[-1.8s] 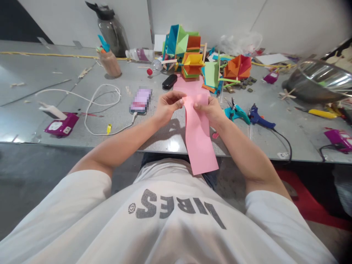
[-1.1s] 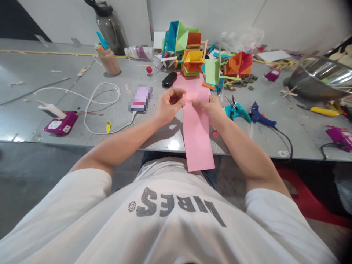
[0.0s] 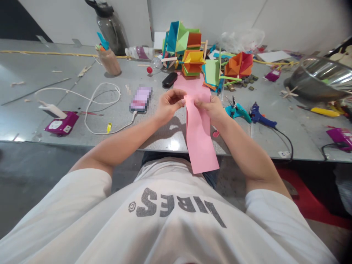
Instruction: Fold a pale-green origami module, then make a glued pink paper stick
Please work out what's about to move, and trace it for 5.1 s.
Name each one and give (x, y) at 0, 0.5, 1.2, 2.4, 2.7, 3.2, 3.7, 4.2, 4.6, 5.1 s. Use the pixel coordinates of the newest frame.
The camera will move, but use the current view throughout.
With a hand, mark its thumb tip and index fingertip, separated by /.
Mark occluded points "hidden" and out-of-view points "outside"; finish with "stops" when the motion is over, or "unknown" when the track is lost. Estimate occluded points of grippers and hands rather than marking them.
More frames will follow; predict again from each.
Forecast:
pink paper sheet: (199, 132) (198, 133) (191, 132) (186, 116) (191, 135) (189, 134) (189, 133) (187, 132) (179, 135) (177, 142)
small pink craft knife: (216, 134) (216, 134) (216, 134) (216, 134) (216, 134) (216, 134) (216, 134) (216, 134) (217, 131) (184, 135)
left hand: (189, 101)/(185, 96) (189, 99)/(184, 102) (185, 99)/(182, 106) (171, 88)/(171, 92) (181, 110)/(184, 100) (180, 127)/(185, 120) (181, 129)/(184, 118) (180, 127)/(180, 113) (174, 123)/(179, 119) (178, 139)/(185, 115)
right hand: (192, 101)/(194, 100) (192, 100)/(194, 100) (189, 99)/(192, 103) (186, 110)/(192, 112) (185, 119)/(186, 120) (182, 121)/(182, 118) (203, 136)/(200, 135) (203, 153)/(204, 152) (217, 132)/(217, 132) (187, 134)/(187, 138)

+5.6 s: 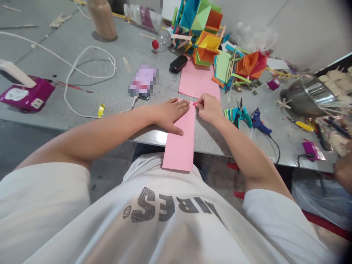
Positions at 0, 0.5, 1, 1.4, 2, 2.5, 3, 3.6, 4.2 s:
pink paper sheet: (182, 136) (176, 128) (174, 122) (175, 121) (175, 122) (185, 125) (195, 113) (176, 128) (192, 137)
small pink craft knife: (197, 104) (193, 105) (184, 113) (193, 138) (212, 128) (220, 129) stops
left hand: (182, 135)/(191, 108) (177, 127)/(179, 98) (176, 120)/(174, 92) (175, 121)/(175, 91) (176, 120)/(175, 92) (177, 132)/(181, 119) (188, 126)/(175, 123) (196, 107)/(182, 111) (195, 106)/(186, 110)
right hand: (197, 105)/(197, 107) (193, 105)/(193, 106) (184, 112)/(182, 115) (195, 136)/(191, 141) (212, 129)/(210, 130) (199, 143)/(193, 144) (207, 105)/(229, 91) (181, 117)/(185, 97) (187, 120)/(183, 90)

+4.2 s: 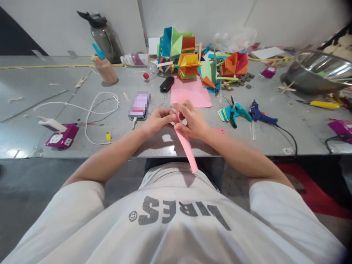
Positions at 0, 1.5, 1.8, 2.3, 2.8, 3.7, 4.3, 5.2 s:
left hand: (179, 117)/(176, 121) (164, 123)/(163, 123) (171, 123)/(173, 122) (175, 123)/(174, 111) (176, 123)/(174, 111) (176, 123)/(174, 111) (178, 129)/(178, 116) (179, 129)/(177, 115)
right hand: (175, 130)/(169, 106) (181, 133)/(177, 127) (179, 138)/(172, 128) (177, 125)/(177, 111) (177, 123)/(177, 111) (180, 122)/(179, 112) (180, 127)/(180, 114) (182, 126)/(181, 114)

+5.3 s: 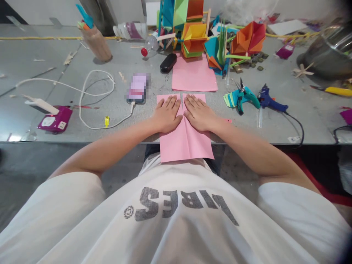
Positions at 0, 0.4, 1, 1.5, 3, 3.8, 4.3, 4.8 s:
pink paper sheet: (185, 129) (185, 129) (185, 129) (186, 129) (183, 132) (168, 127) (159, 123) (159, 123)
left hand: (181, 115)/(179, 100) (181, 116)/(179, 100) (181, 115)/(179, 100) (181, 115)/(179, 99) (180, 135)/(178, 113) (180, 135)/(179, 113) (182, 103)/(177, 100) (183, 99)/(185, 94)
right hand: (184, 112)/(183, 99) (184, 111)/(183, 99) (186, 112)/(184, 99) (188, 106)/(187, 95) (188, 130)/(188, 113) (194, 131)/(192, 114) stops

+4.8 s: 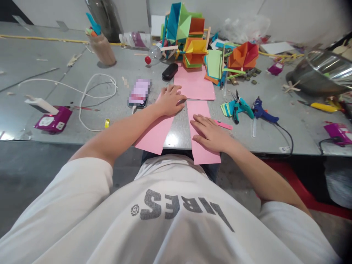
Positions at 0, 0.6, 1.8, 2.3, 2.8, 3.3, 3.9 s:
pink paper sheet: (158, 128) (158, 128) (158, 127) (159, 128) (159, 128) (160, 127) (164, 132)
pink paper half-sheet: (202, 131) (202, 128) (197, 120) (196, 113) (197, 107) (197, 103) (198, 104)
left hand: (183, 105)/(185, 100) (184, 104)/(185, 95) (184, 105)/(186, 97) (183, 105)/(184, 97) (183, 105)/(183, 95) (179, 101)/(182, 92) (177, 112)/(173, 112)
right hand: (192, 136)/(189, 122) (191, 132)/(190, 118) (185, 122)/(186, 109) (191, 122)/(193, 112) (193, 112)/(196, 102) (189, 113)/(196, 99) (168, 150)/(158, 145)

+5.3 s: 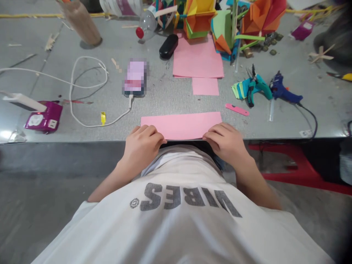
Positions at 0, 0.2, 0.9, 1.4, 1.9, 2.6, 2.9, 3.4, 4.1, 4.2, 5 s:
pink paper sheet: (181, 126) (183, 124) (186, 120) (185, 119) (185, 120) (185, 119) (186, 119) (186, 119) (186, 118) stops
left hand: (163, 137)/(161, 143) (160, 134)/(159, 140) (160, 127)/(157, 131) (154, 127)/(151, 132) (150, 127)/(147, 132) (163, 140)/(168, 128) (174, 146)/(166, 126) (173, 150)/(175, 128) (173, 151)/(177, 129) (173, 151)/(177, 129) (176, 151)/(175, 129)
right hand: (204, 136)/(203, 140) (208, 133)/(209, 137) (213, 126)/(219, 131) (213, 125)/(221, 130) (214, 124)/(222, 130) (215, 124)/(220, 130) (216, 123)/(220, 130) (217, 122)/(219, 127) (181, 153)/(178, 135) (181, 153)/(178, 134) (177, 152)/(177, 130)

